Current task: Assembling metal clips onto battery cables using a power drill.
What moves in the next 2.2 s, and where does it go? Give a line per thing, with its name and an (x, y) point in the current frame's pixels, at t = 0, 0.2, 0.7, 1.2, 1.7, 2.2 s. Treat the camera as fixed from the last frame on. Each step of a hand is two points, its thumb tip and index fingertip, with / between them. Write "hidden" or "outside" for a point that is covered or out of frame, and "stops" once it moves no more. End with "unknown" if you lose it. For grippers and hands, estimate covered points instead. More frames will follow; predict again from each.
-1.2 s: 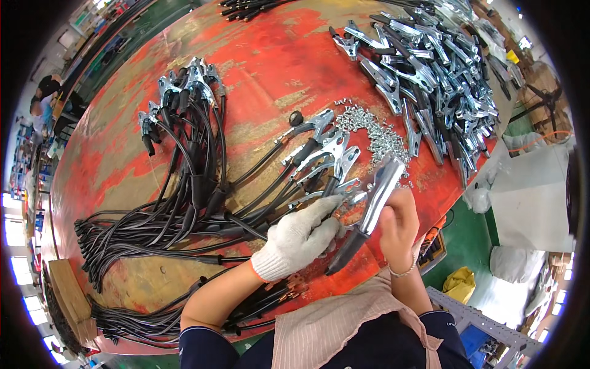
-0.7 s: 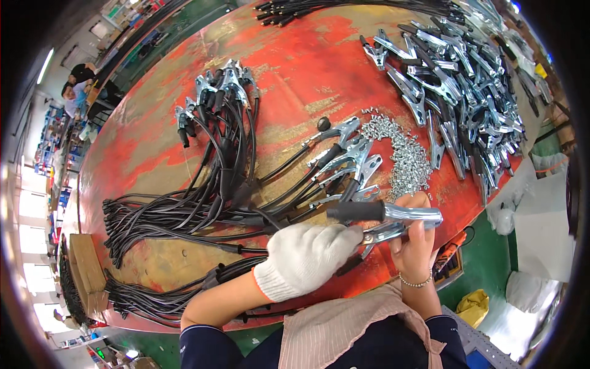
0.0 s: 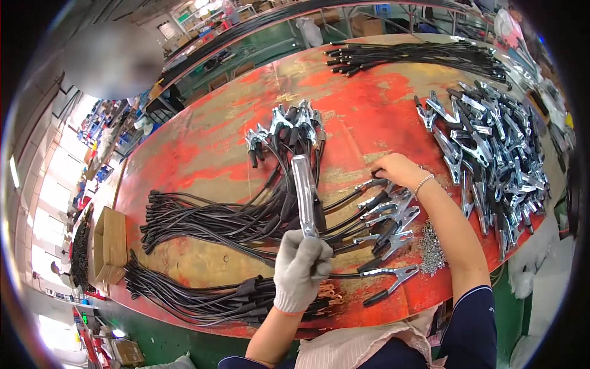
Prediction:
metal spring clamp with black grip: (305, 198) (313, 201) (352, 210) (363, 218) (357, 217) (342, 212)
black rubber handle sleeve: (376, 173) (380, 168) (365, 235) hidden hidden hidden
left hand: (312, 236)/(312, 240) (323, 245)/(318, 239) (350, 256)/(336, 219) (355, 263)/(347, 226) (355, 259)/(341, 223) (345, 256)/(337, 222)
right hand: (383, 176)/(378, 171) (382, 168)/(377, 162) (376, 234)/(372, 228) (364, 244)/(362, 236) (367, 240)/(363, 227) (350, 235)/(346, 241)

